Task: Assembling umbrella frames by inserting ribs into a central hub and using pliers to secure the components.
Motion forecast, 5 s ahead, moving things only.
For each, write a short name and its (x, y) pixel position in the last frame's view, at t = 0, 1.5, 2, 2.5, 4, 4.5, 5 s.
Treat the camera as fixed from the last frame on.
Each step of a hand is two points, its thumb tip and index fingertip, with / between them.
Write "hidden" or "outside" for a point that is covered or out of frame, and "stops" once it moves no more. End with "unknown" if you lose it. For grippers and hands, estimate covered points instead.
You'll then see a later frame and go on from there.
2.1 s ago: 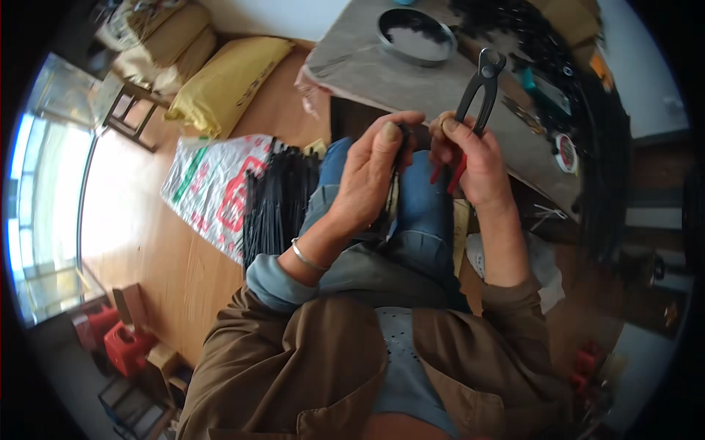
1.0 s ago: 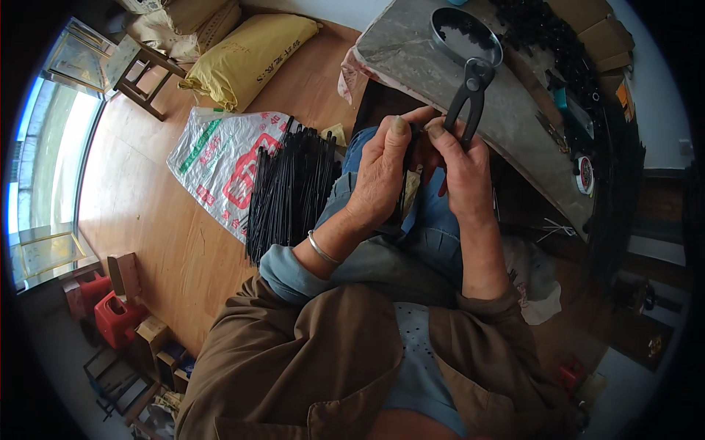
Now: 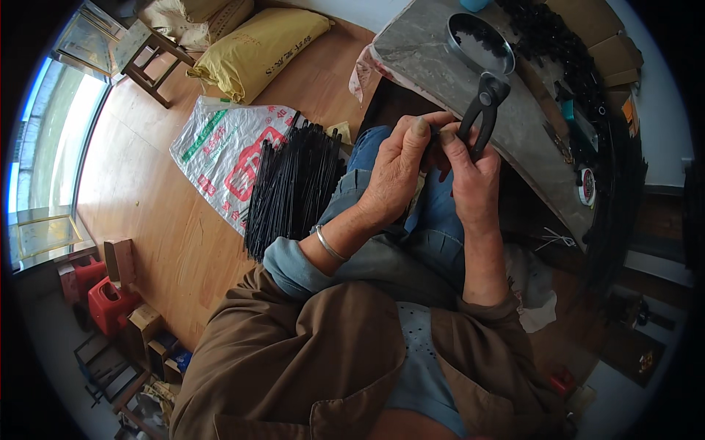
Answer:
red-handled pliers: (475, 130) (493, 211) (492, 211) (538, 155) stops
black umbrella rib assembly with hub: (424, 163) (437, 178) (449, 179) (215, 78) hidden hidden hidden
bundle of black umbrella ribs: hidden hidden hidden hidden (649, 205) (620, 61) hidden
left hand: (420, 120)/(447, 121) (439, 110)/(450, 158) (454, 113)/(464, 160) (119, 13)/(129, 33) (327, 111)/(325, 114) (591, 141)/(577, 123) unknown
right hand: (445, 131)/(439, 135) (483, 224)/(475, 214) (479, 218)/(474, 212) (520, 155)/(541, 153) (654, 188)/(656, 197) (617, 100)/(612, 101) unknown

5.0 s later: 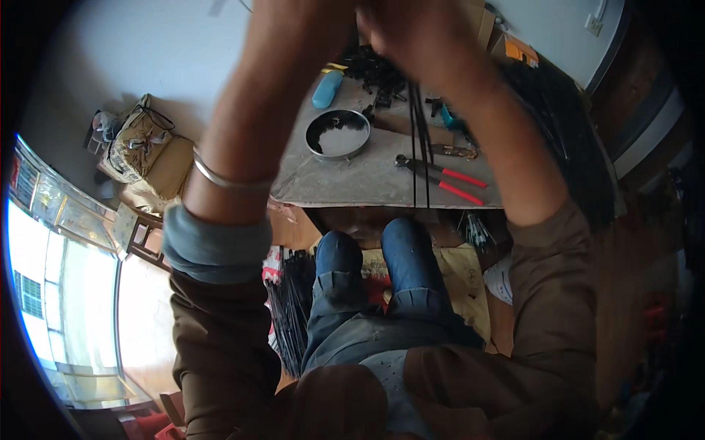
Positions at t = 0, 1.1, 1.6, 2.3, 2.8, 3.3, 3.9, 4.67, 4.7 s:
bundle of black umbrella ribs: (405, 71) (421, 86) (399, 79) (445, 111) (471, 103) (446, 91) (432, 70) (429, 83) (429, 88)
left hand: outside (409, 39)/(427, 50) (398, 42)/(406, 45) (474, 77)/(478, 98) (473, 71)/(480, 84) (463, 50)/(463, 73) (450, 47)/(456, 51) (432, 49)/(437, 56) (431, 50)/(436, 56)
right hand: outside (437, 90)/(419, 107) (552, 84)/(539, 78) (470, 72)/(462, 86) (490, 53)/(482, 70) (536, 110)/(537, 116) (550, 128)/(550, 134) (466, 148)/(466, 151) (467, 152)/(465, 156)

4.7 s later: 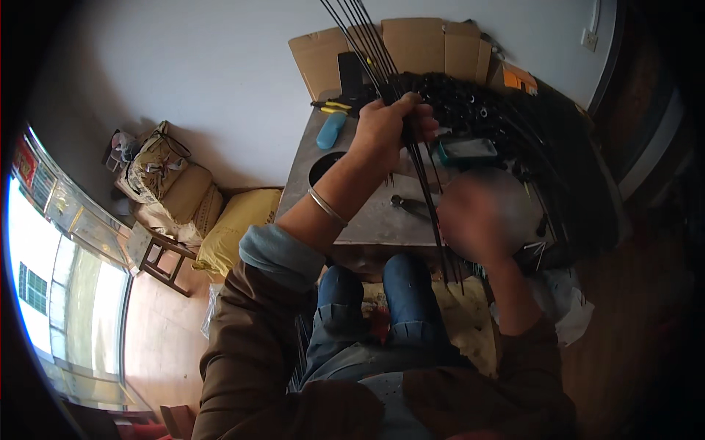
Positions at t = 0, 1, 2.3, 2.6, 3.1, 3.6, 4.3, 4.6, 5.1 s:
bundle of black umbrella ribs: (410, 132) (379, 166) (389, 211) (377, 201) (381, 197) stops
left hand: (410, 94)/(416, 99) (383, 166)/(404, 168) (372, 214)/(376, 156) (393, 177)/(402, 171) (396, 175)/(405, 166) (395, 172)/(404, 161) (394, 173)/(404, 163) (398, 174)/(408, 166) (401, 176)/(413, 171)
right hand: (448, 192)/(446, 196) (388, 171)/(385, 157) (383, 199)/(375, 200) (398, 207)/(392, 199) (477, 148)/(479, 146) (465, 123)/(465, 123) (419, 158)/(415, 151) stops

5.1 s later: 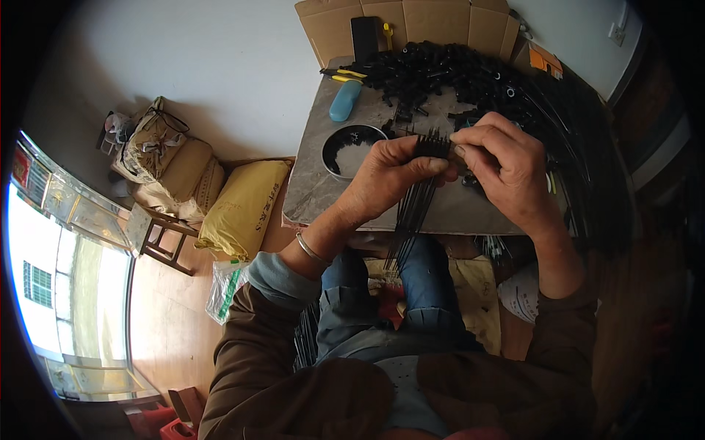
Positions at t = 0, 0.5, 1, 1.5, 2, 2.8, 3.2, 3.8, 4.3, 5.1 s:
bundle of black umbrella ribs: (419, 192) (424, 195) (425, 190) (422, 197) (431, 201) (438, 209) (440, 212) hidden hidden (438, 210)
left hand: (440, 166)/(453, 160) (447, 177)/(445, 175) (453, 206)/(453, 188) (424, 243)/(430, 183) (433, 242)/(429, 177) (432, 246)/(435, 186) (432, 246)/(436, 185) unknown
right hand: (463, 146)/(463, 138) (447, 164)/(463, 150) (428, 144)/(437, 138) (475, 85)/(459, 82) (422, 145)/(417, 138) (491, 115)/(490, 112) (448, 133)/(443, 129) (447, 133)/(441, 128) (446, 130)/(441, 127) (459, 129)/(458, 127)

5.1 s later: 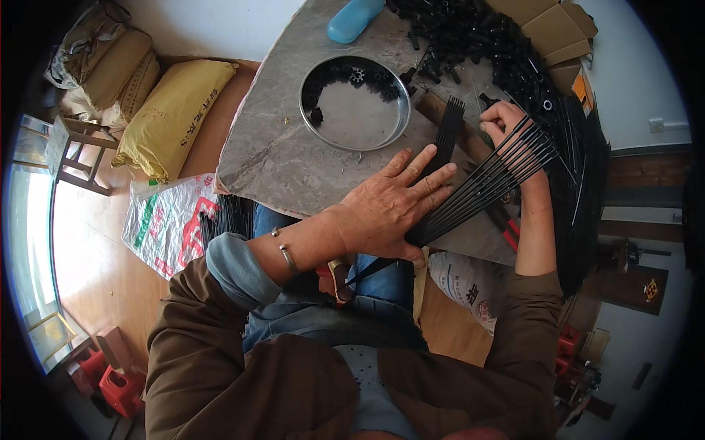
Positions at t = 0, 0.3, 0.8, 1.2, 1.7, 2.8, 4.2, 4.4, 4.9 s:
right hand: (490, 121)/(490, 118) (488, 123)/(485, 121) (484, 120)/(481, 115) (473, 108)/(469, 98) (530, 145)/(532, 142) (489, 125)/(481, 117) (485, 125)/(478, 118) (481, 119)/(473, 112) (478, 116)/(473, 109)

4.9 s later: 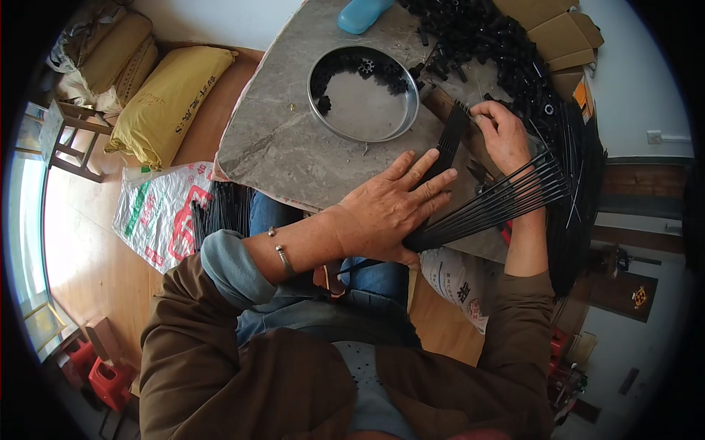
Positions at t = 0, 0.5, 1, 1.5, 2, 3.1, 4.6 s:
bundle of black umbrella ribs: hidden hidden hidden (430, 196) (293, 238) (420, 228) (380, 334)
right hand: (483, 116)/(478, 108) (478, 114)/(475, 106) (479, 112)/(475, 106) (442, 163)/(441, 135) (357, 316)/(345, 311) (335, 276)/(330, 257) (437, 269)/(437, 261)

